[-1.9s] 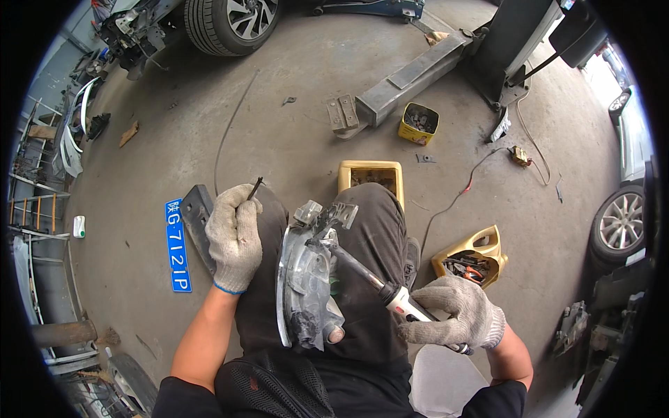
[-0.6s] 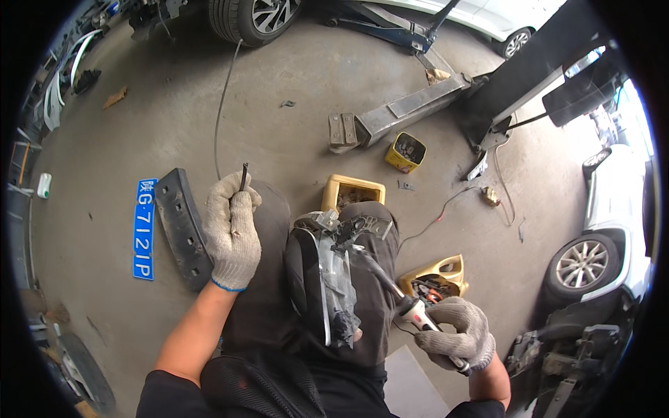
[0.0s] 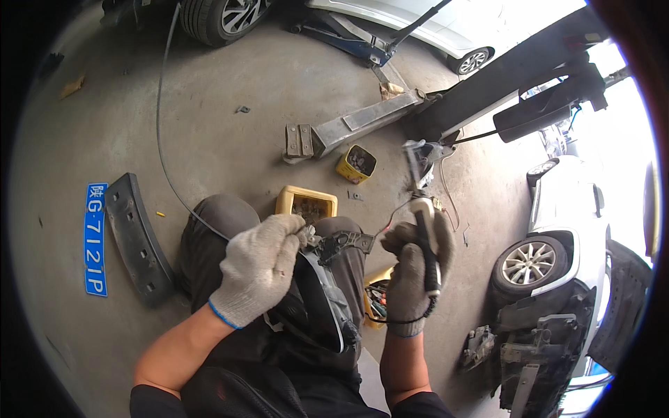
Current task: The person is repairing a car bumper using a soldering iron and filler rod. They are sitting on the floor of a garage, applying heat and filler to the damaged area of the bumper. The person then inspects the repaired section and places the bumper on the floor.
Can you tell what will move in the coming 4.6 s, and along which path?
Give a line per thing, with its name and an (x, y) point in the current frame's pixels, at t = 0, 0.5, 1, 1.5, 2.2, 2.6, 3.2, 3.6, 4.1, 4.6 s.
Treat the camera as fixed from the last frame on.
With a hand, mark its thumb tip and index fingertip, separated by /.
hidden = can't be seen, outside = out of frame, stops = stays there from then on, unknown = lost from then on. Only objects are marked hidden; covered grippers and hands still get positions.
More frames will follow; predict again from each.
soldering iron: (422, 212) (391, 229) (398, 236) (406, 238) (478, 256) (428, 223) (438, 258) (459, 259) (461, 243) (451, 258)
long black plastic filler rod: (162, 162) (228, 209) (257, 190) (268, 189) (213, 257) (199, 262) (161, 275) (241, 140) (263, 204) (293, 275)
car headlight assembly: (319, 287) (330, 310) (332, 310) (329, 310) (327, 302) (323, 301) (330, 318) (336, 302) stops
left hand: (290, 234)/(298, 223) (303, 281)/(312, 270) (301, 280)/(310, 273) (301, 280)/(310, 272) (304, 298)/(316, 284) (300, 263)/(311, 242) (317, 277)/(328, 262) (243, 157)/(249, 156) (305, 248)/(313, 234) (272, 290)/(286, 273)
right hand: (410, 252)/(436, 217) (384, 266)/(402, 232) (393, 274)/(417, 243) (402, 274)/(429, 245) (507, 275)/(498, 238) (437, 256)/(451, 225) (436, 293)/(451, 262) (459, 290)/(474, 263) (465, 277)/(479, 247) (480, 290)/(477, 255)

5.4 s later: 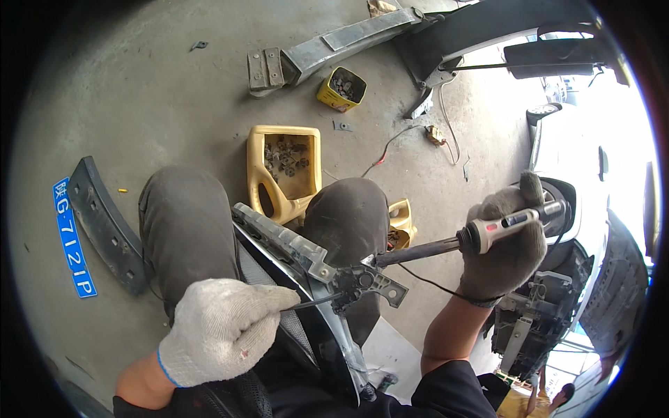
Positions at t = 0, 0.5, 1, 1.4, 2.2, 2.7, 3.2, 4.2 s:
soldering iron: (476, 237) (439, 211) (425, 220) (423, 220) (435, 219) (459, 228) (458, 250) (450, 260)
long black plastic filler rod: (298, 306) (313, 299) (166, 252) (168, 257) (164, 235) (162, 240) (160, 245) (158, 248)
left hand: (268, 315)/(288, 298) (280, 300)/(299, 290) (284, 298)/(304, 286) (291, 310)/(309, 293) (286, 298)/(302, 283) (281, 311)/(300, 297) (284, 311)/(301, 298) (304, 322)/(314, 301)
right hand: (536, 223)/(524, 172) (487, 151)/(453, 135) (463, 160)/(433, 150) (451, 158)/(431, 159) (466, 164)/(446, 168) (513, 197)/(479, 185) (520, 219)/(482, 219) (513, 218)/(471, 229)

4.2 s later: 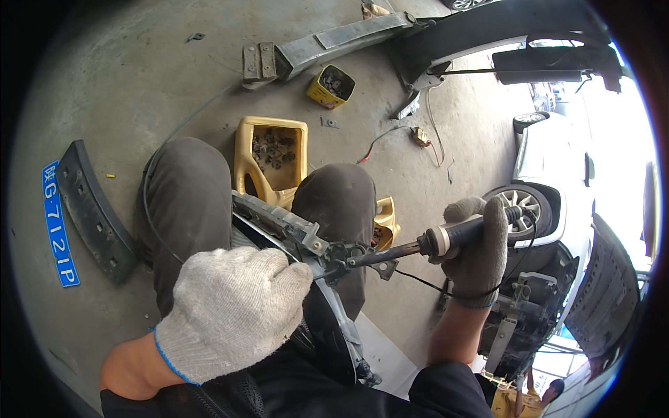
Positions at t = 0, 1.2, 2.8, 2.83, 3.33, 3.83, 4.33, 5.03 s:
right hand: (496, 200)/(455, 211) (500, 191)/(451, 214) (494, 178)/(448, 210) (494, 178)/(448, 211) (487, 184)/(446, 216) (487, 183)/(446, 216) (488, 184)/(447, 215) (491, 186)/(450, 215)

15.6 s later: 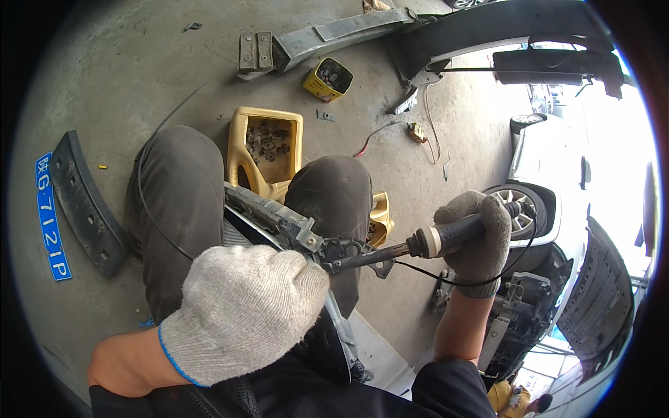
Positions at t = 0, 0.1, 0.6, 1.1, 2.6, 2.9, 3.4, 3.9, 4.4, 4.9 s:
right hand: (494, 194)/(451, 212) (491, 197)/(452, 214) (487, 198)/(452, 216) (486, 197)/(453, 214) (467, 203)/(449, 217) (461, 207)/(451, 218) (484, 200)/(450, 220) (486, 200)/(449, 221) (484, 205)/(448, 221) (482, 205)/(448, 222)

